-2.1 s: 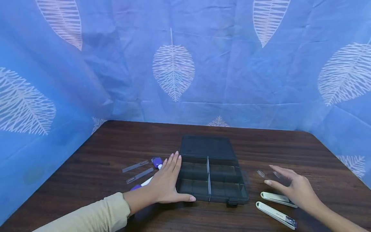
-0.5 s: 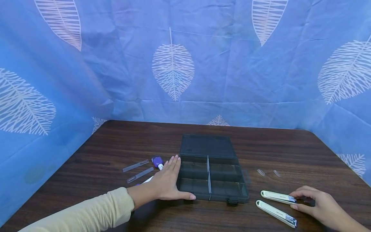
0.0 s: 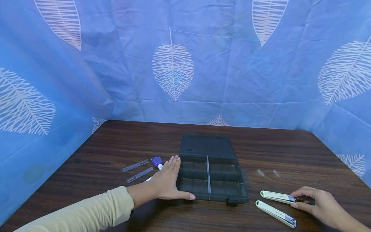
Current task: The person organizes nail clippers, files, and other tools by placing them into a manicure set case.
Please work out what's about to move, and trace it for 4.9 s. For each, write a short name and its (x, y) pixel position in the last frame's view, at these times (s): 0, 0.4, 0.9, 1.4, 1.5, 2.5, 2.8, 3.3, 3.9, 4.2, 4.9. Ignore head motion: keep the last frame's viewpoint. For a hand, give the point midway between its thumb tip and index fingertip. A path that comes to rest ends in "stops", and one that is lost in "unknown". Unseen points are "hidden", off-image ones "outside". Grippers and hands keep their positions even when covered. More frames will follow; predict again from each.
cream nail clipper: (278, 197) (277, 192) (268, 184) (259, 176) (257, 175) (232, 164) (227, 164) (222, 165) stops
right hand: (296, 202) (295, 198) (285, 189) (276, 180) (274, 179) (247, 166) (242, 165) (235, 165) (234, 169) (234, 170) (244, 161)

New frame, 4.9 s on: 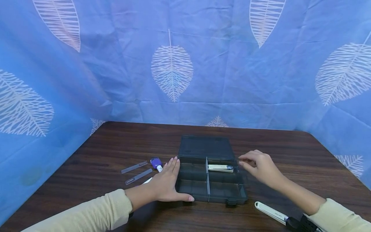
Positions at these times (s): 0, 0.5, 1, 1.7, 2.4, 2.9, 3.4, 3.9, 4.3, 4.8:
cream nail clipper: (274, 214) (274, 214) (274, 214) (275, 213) (275, 213) (272, 202) (255, 183) (237, 168) (222, 168) (221, 171)
right hand: (243, 162) (261, 171) (274, 188) (283, 215) (290, 222) (288, 209) (271, 188) (250, 172) (236, 168) (233, 173)

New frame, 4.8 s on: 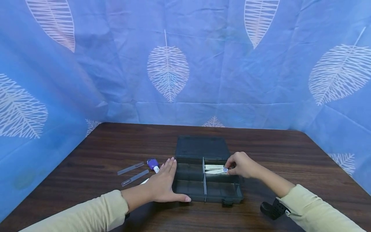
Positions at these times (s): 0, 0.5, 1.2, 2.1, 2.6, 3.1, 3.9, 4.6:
clear artificial nail tip: hidden hidden hidden (256, 173) (255, 173) (255, 172) (249, 159) (233, 170)
right hand: (229, 172) (231, 174) (241, 157) (262, 174) (262, 176) (261, 174) (256, 162) (240, 173)

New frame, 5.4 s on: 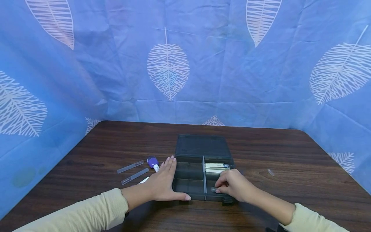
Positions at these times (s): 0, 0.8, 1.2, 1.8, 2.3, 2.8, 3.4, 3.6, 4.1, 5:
clear artificial nail tip: (271, 172) (271, 172) (271, 172) hidden hidden (270, 172) (270, 172) (268, 172) (265, 169) (255, 168)
right hand: (219, 190) (220, 182) (235, 169) (263, 161) (274, 168) (277, 173) (276, 173) (276, 174) (273, 171) (262, 171)

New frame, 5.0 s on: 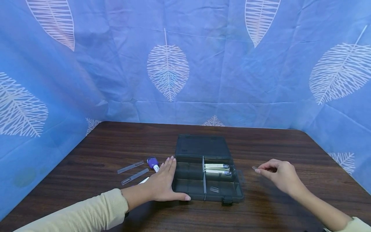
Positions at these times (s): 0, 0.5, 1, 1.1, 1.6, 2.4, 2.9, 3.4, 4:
clear artificial nail tip: (255, 168) (238, 175) (224, 182) (223, 183) (223, 189) stops
right hand: (262, 172) (245, 177) (230, 184) (229, 185) (227, 191) (234, 176) stops

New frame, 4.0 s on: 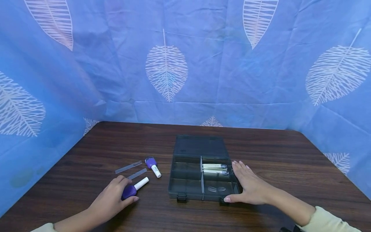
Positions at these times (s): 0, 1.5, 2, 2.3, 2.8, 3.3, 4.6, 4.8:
purple nail polish bottle: (134, 188) (148, 184) (172, 176) (180, 176) (188, 181) stops
left hand: (140, 192) (148, 186) (169, 178) (178, 176) (185, 180) (185, 183) (182, 177) (176, 168)

